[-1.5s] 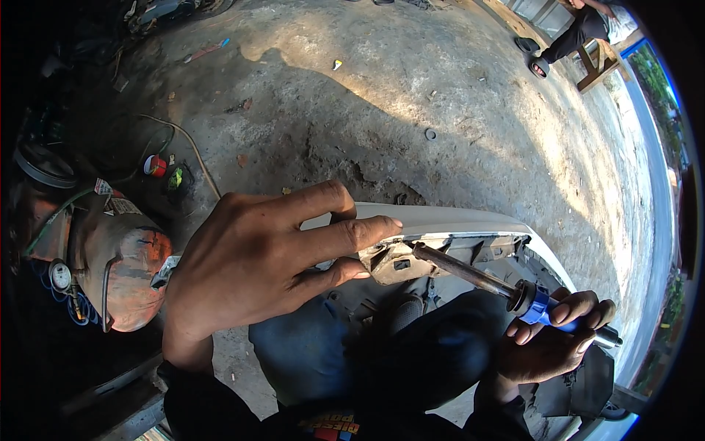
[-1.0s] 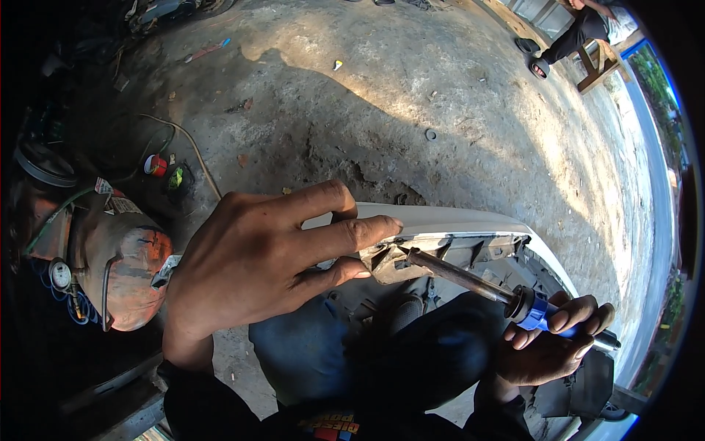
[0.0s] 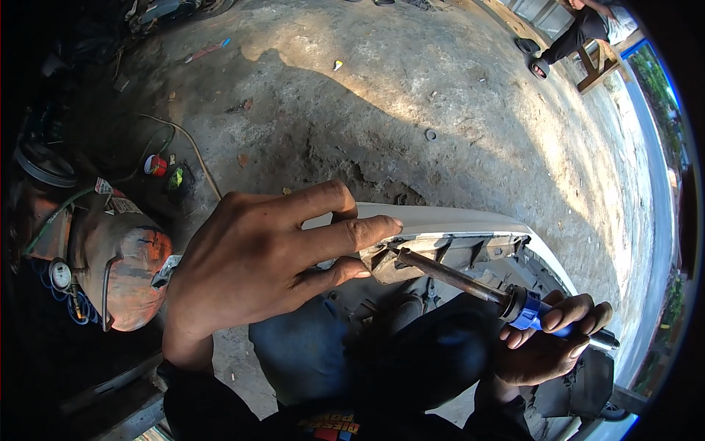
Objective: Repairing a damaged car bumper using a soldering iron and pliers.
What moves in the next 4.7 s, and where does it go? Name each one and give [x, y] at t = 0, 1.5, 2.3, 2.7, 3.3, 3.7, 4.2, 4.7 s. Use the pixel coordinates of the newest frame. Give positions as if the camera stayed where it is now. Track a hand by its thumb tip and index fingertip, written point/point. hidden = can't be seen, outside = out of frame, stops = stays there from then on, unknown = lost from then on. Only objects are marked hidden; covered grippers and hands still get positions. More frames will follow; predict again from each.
blue-handled soldering iron: [506, 300] [516, 295] [571, 239] [524, 247] [500, 266] [498, 264] [494, 264] [488, 264]
white plastic car bumper: [484, 233] [485, 233] [494, 235] [493, 248] [489, 238] stops
left hand: [355, 275]/[389, 227] [353, 274]/[389, 227] [349, 287]/[387, 227] [349, 291]/[376, 220] [345, 286]/[385, 219] stops
right hand: [586, 347]/[582, 321] [595, 335]/[587, 314] [613, 276]/[603, 247] [596, 268]/[579, 237] [570, 292]/[561, 266] [569, 293]/[561, 267] [566, 290]/[557, 267] [564, 289]/[554, 265]

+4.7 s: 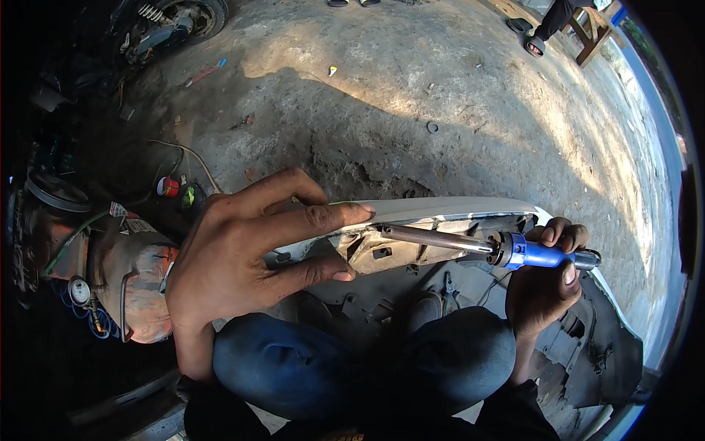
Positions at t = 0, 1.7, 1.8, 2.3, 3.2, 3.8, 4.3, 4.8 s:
right hand: [576, 268]/[565, 243] [576, 265]/[565, 241] [576, 265]/[566, 241] [577, 266]/[566, 242] [577, 266]/[564, 239] [576, 266]/[564, 242] [580, 259]/[566, 236] [585, 256]/[568, 229]

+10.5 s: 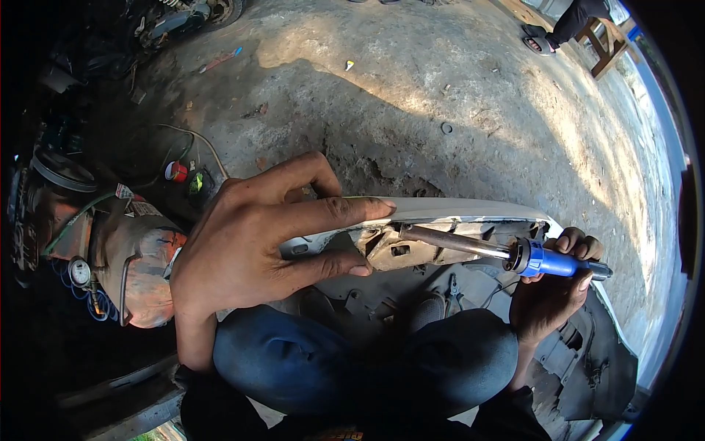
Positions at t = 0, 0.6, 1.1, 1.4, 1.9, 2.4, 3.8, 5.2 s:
right hand: [592, 276]/[576, 251] [589, 275]/[577, 250] [589, 280]/[575, 257] [593, 286]/[579, 258] [593, 285]/[580, 261] stops

